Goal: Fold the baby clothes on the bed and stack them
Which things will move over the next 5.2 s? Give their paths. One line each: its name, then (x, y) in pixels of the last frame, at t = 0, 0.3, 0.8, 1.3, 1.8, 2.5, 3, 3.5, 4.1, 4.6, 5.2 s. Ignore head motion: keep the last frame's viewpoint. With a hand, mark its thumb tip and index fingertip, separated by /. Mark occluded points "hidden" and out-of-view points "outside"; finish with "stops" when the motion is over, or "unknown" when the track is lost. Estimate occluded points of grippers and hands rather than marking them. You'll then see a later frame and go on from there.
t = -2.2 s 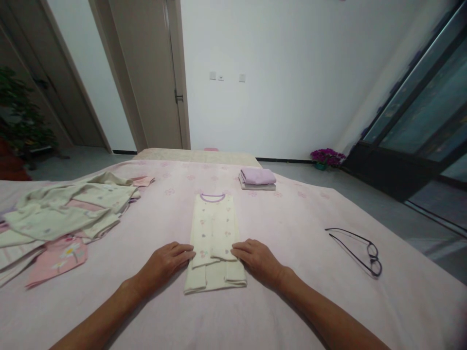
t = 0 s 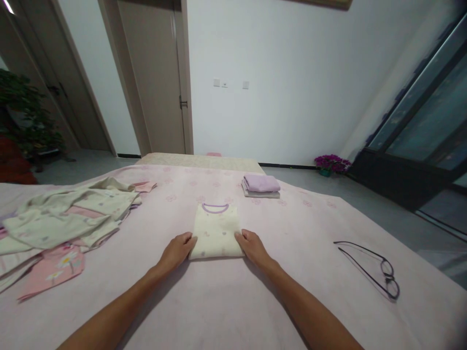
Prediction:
left hand: (197, 238)/(191, 248) (194, 238)/(194, 227) (196, 243)/(204, 231) (195, 258)/(204, 234) (197, 246)/(203, 231) (198, 228)/(196, 234) (198, 220)/(194, 222) (201, 225)/(198, 225) (193, 235)/(198, 234) (194, 227)/(197, 228) (209, 250)/(215, 241)
right hand: (236, 234)/(238, 244) (240, 235)/(239, 223) (240, 239)/(230, 231) (242, 247)/(232, 230) (240, 238)/(232, 227) (238, 227)/(239, 233) (235, 220)/(237, 216) unknown

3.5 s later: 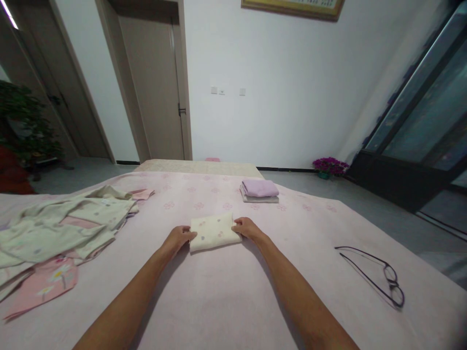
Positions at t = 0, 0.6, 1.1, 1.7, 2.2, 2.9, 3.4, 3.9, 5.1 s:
cream patterned baby shirt with purple collar: (215, 232) (217, 241) (218, 241) (219, 239) (214, 238) (215, 228) (260, 158) (262, 183) (261, 182)
left hand: (199, 232)/(196, 232) (191, 243)/(196, 242) (192, 235)/(195, 236) (207, 259)/(213, 249) (207, 257)/(210, 252) (188, 240)/(191, 233) (195, 242)/(198, 242) (199, 242)/(202, 245) (200, 243)/(203, 246)

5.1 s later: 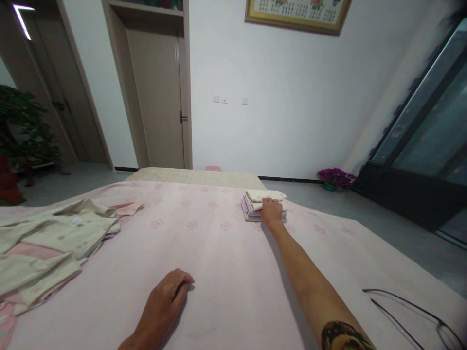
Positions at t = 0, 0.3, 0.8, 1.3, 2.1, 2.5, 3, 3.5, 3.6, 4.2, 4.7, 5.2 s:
cream patterned baby shirt with purple collar: (50, 245) (50, 245) (50, 245) (50, 245) (50, 245) (50, 245) (50, 245) (36, 246) (37, 245) (80, 232) (171, 279) (169, 289)
left hand: (186, 285)/(190, 288) (187, 285)/(191, 289) (187, 285)/(191, 290) (187, 286)/(191, 291) (186, 286)/(192, 290) (150, 268)/(158, 258) outside outside outside (63, 240)/(75, 234) outside outside
right hand: (267, 205)/(264, 201) (276, 204)/(272, 196) (279, 201)/(276, 203) (253, 206)/(255, 197) (238, 241)/(234, 229) (226, 274)/(222, 257) (228, 270)/(223, 258) (229, 269)/(223, 257) (229, 269)/(224, 257) (231, 269)/(225, 258) (237, 266)/(230, 259) (234, 273)/(226, 256)

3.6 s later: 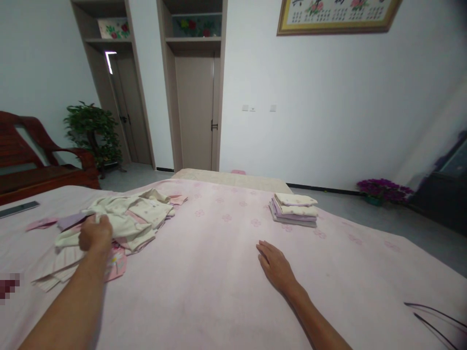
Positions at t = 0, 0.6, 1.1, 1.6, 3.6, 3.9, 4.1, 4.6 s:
cream patterned baby shirt with purple collar: (125, 218) (157, 211) (212, 257) (215, 260) (244, 278) (247, 281) stops
left hand: (107, 218)/(98, 220) (164, 209)/(167, 207) (232, 311)/(245, 303) (230, 299)/(228, 308) (211, 223)/(214, 221) (235, 246)/(235, 237) stops
right hand: (262, 257)/(257, 247) (263, 257)/(258, 248) (269, 255)/(262, 248) (266, 260)/(258, 245) (280, 224)/(281, 227) unknown

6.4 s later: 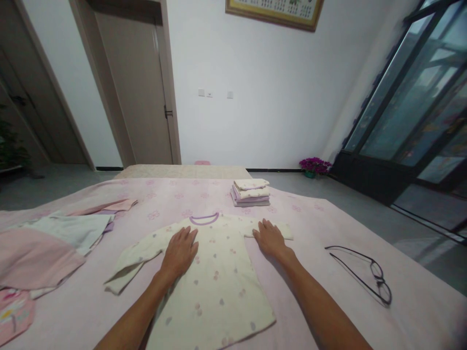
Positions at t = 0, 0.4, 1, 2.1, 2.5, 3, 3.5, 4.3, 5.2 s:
left hand: (196, 243)/(197, 232) (196, 243)/(196, 231) (195, 243)/(196, 231) (135, 246)/(130, 251) (124, 238)/(126, 232) (152, 248)/(158, 237) unknown
right hand: (255, 233)/(259, 224) (254, 234)/(257, 225) (233, 227)/(232, 219) (219, 225)/(223, 215) stops

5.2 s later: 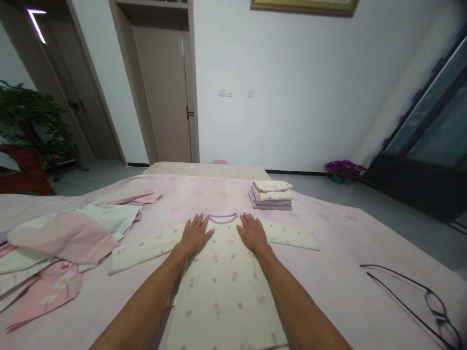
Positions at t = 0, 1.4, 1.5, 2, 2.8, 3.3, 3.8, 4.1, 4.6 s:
left hand: (212, 231)/(208, 218) (220, 282)/(218, 260) (224, 299)/(225, 272) (194, 338)/(211, 307) (212, 250)/(208, 234) (211, 250)/(209, 234) unknown
right hand: (239, 226)/(241, 216) (240, 266)/(244, 247) (230, 285)/(232, 259) (257, 283)/(259, 258) (226, 234)/(232, 221) (236, 225)/(243, 215) (258, 225)/(262, 217) (284, 230)/(290, 222) (286, 233)/(281, 231)

